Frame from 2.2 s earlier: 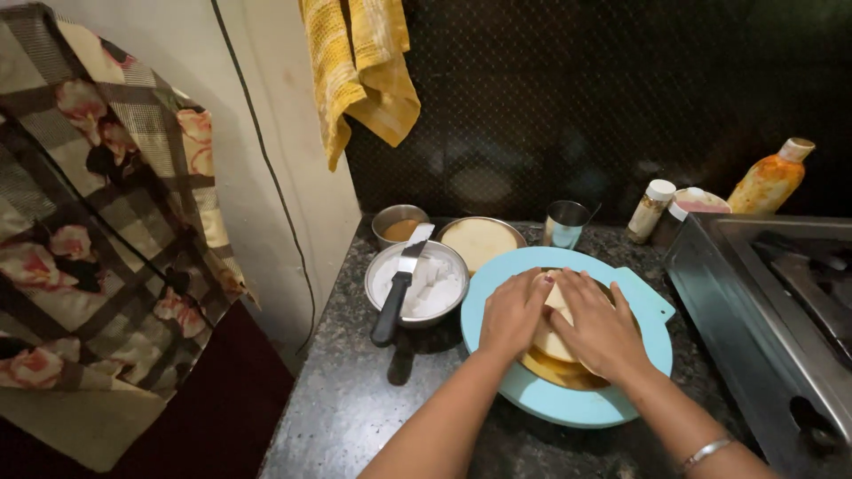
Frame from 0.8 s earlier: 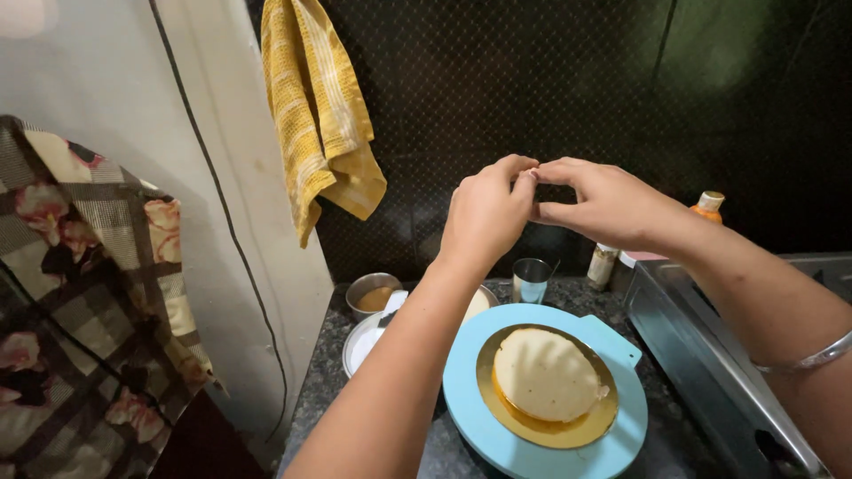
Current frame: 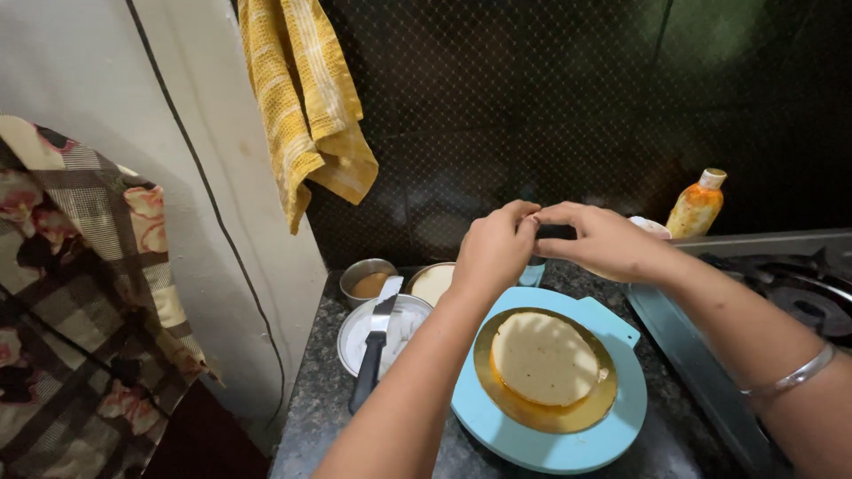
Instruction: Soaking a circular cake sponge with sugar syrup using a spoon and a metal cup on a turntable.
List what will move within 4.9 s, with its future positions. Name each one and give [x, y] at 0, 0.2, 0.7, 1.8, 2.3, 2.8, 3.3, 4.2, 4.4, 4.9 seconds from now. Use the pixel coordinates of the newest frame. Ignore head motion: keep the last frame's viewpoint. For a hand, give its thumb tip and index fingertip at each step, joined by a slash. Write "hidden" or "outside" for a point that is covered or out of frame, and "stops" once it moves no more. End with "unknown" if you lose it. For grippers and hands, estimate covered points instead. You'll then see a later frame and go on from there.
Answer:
round sponge cake on gold board: [545, 361] [545, 361] [545, 361] [549, 365] [546, 361] [537, 360] [536, 362] [536, 357] [532, 357] [526, 356]
left hand: [531, 216]/[534, 210] [534, 233]/[537, 227] [532, 303]/[519, 296] [548, 302]/[526, 298] [531, 301]/[494, 307] [520, 290]/[492, 300] [528, 304]/[514, 308] [494, 301]/[497, 299] [454, 289]/[483, 289] [464, 279]/[490, 282]
right hand: [537, 251]/[529, 222] [535, 265]/[534, 236] [549, 326]/[553, 307] [553, 328]/[546, 320] [548, 326]/[555, 312] [548, 328]/[553, 316] [548, 343]/[552, 317] [560, 327]/[556, 311] [571, 323]/[560, 311] [541, 306]/[532, 296]

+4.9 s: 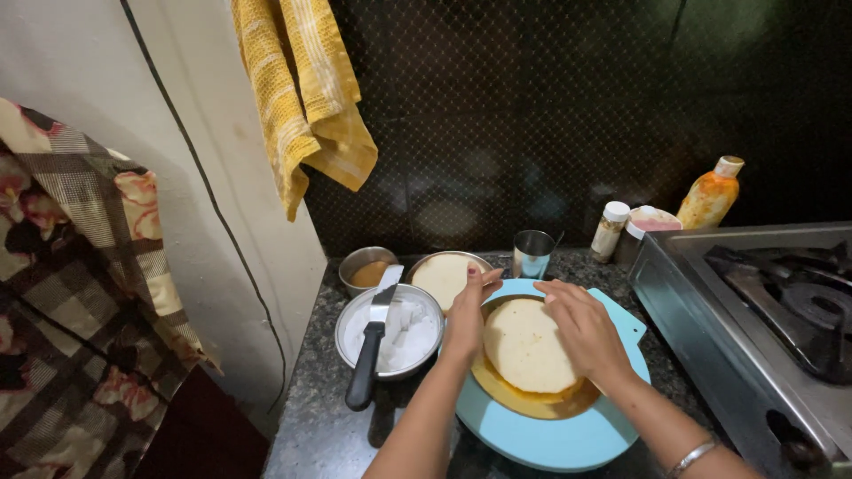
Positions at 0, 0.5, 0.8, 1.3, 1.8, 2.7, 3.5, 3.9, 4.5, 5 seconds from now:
steel cup: [532, 254] [532, 254] [532, 254] [527, 247] [527, 234] [519, 272] stops
metal spoon: [559, 239] [559, 239] [559, 239] [559, 239] [557, 229] [548, 267] [542, 279] [538, 276] [533, 287] [536, 284]
left hand: [469, 268]/[497, 272] [519, 267]/[504, 252] [526, 258]/[509, 235] [514, 270]/[503, 243] [523, 268]/[487, 218] [524, 314]/[494, 255] [521, 319]/[493, 262] stops
right hand: [550, 297]/[540, 287] [533, 284]/[538, 244] [531, 264]/[546, 217] [517, 260]/[529, 255] [519, 238]/[535, 240] [535, 278]/[526, 270] [535, 289]/[531, 286] [533, 283]/[529, 275] [530, 295]/[528, 294] [534, 291]/[529, 288]

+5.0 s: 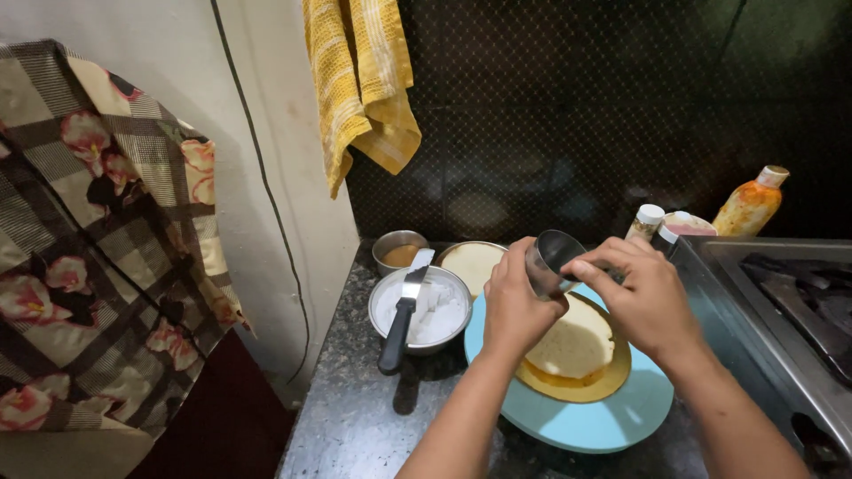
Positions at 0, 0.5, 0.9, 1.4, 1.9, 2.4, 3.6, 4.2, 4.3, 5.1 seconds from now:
steel cup: [552, 263] [559, 266] [559, 268] [562, 269] [559, 267] [559, 270] [516, 260] [513, 251] [512, 252] [503, 266]
metal spoon: [570, 271] [573, 271] [575, 275] [579, 273] [594, 267] [601, 271] [623, 287] [597, 326] [594, 326] [578, 315]
left hand: [559, 299]/[535, 242] [565, 300]/[543, 243] [565, 304]/[543, 245] [567, 305]/[547, 246] [562, 303]/[542, 245] [556, 306]/[539, 246] [533, 293]/[494, 245] [535, 282]/[495, 238] [536, 285]/[498, 242] [526, 295]/[486, 253]
right hand: [577, 268]/[572, 266] [578, 271]/[571, 266] [582, 275]/[574, 274] [583, 272]/[575, 270] [617, 248]/[609, 246] [621, 252]/[607, 258] [682, 263]/[664, 269] [638, 299]/[625, 307] [635, 298]/[622, 307] [621, 291]/[610, 298]

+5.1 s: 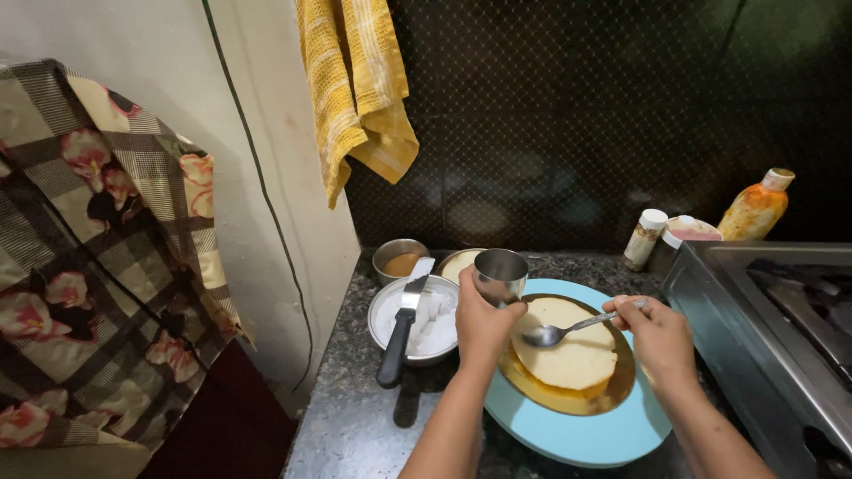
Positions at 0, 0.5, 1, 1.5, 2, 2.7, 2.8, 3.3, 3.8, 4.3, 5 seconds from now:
steel cup: [499, 277] [497, 283] [496, 284] [495, 284] [495, 285] [494, 285] [494, 285] [496, 285] [520, 287] [516, 284] [501, 285]
metal spoon: [578, 325] [573, 320] [572, 324] [569, 322] [572, 308] [579, 299] [586, 297] [597, 294] [568, 273] [573, 277] [598, 274]
left hand: [522, 306]/[481, 264] [521, 311]/[481, 271] [518, 312]/[480, 273] [519, 313]/[480, 273] [519, 313]/[479, 274] [517, 313]/[478, 275] [517, 314]/[478, 275] [520, 315]/[481, 275] [529, 323]/[502, 267] [523, 321]/[496, 266] [514, 320]/[481, 270]
right hand: [621, 301]/[610, 307] [614, 298]/[604, 304] [612, 298]/[603, 307] [604, 297]/[595, 304] [603, 293]/[598, 295] [606, 288]/[605, 291] [614, 288]/[612, 287] [629, 284]/[623, 285] [588, 253]/[581, 258] [612, 254]/[598, 261] [648, 254]/[634, 260]

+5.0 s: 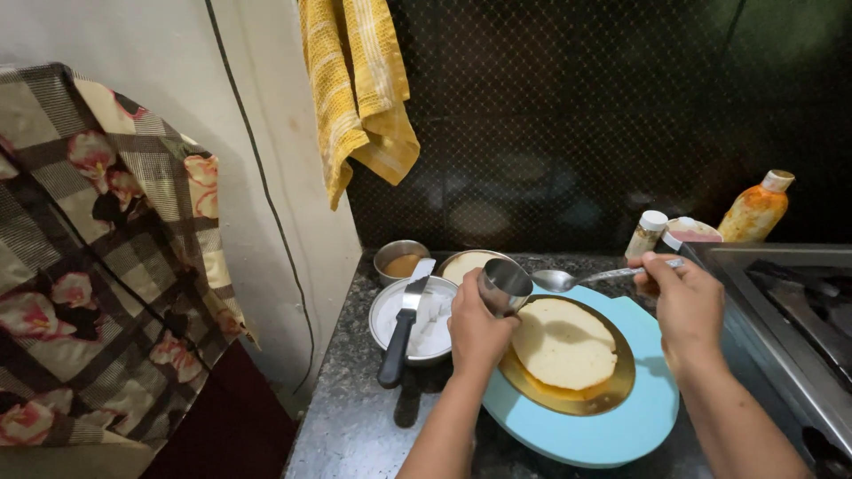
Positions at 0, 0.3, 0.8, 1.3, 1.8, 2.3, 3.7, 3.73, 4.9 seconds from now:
steel cup: [503, 286] [503, 287] [503, 291] [503, 294] [502, 293] [501, 293] [544, 269] [544, 269] [506, 283]
metal spoon: [599, 275] [610, 310] [603, 318] [595, 317] [577, 314] [571, 312] [580, 261] [580, 260] [611, 311]
left hand: [516, 320]/[483, 271] [517, 322]/[481, 272] [518, 325]/[479, 277] [519, 328]/[479, 278] [520, 327]/[478, 279] [519, 327]/[479, 280] [544, 306]/[525, 250] [543, 305]/[524, 249] [520, 319]/[487, 272]
right hand: [649, 255]/[635, 262] [657, 290]/[644, 296] [647, 298]/[635, 304] [637, 296]/[628, 303] [616, 294]/[606, 300] [604, 294]/[599, 300] [586, 249]/[583, 250] [590, 248]/[584, 251] [651, 294]/[642, 299]

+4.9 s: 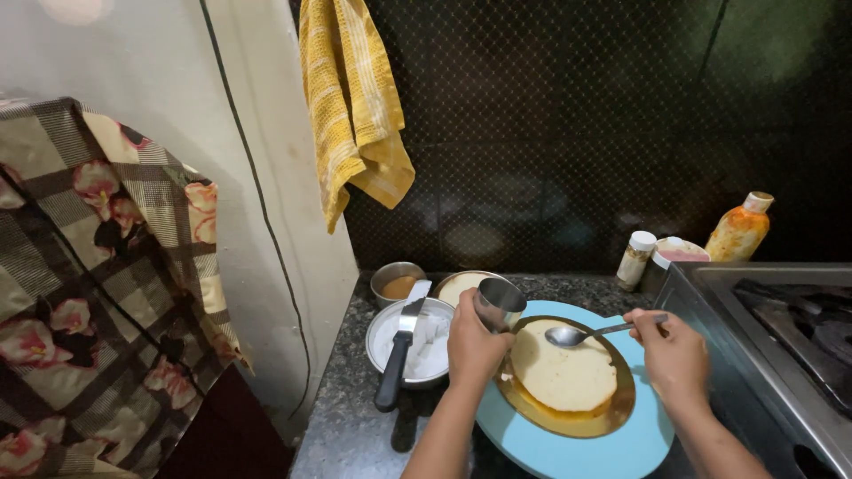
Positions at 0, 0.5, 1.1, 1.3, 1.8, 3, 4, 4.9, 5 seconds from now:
metal spoon: [600, 330] [581, 327] [568, 322] [586, 318] [578, 289] [610, 341] [578, 324] [578, 285] [545, 294]
right hand: [638, 313]/[631, 318] [615, 310]/[608, 315] [594, 308]/[597, 313] [610, 307]/[612, 308] [620, 268]/[608, 270] [650, 318]/[639, 327] [610, 309]/[605, 313] [620, 271]/[613, 270] [575, 280]/[572, 278]

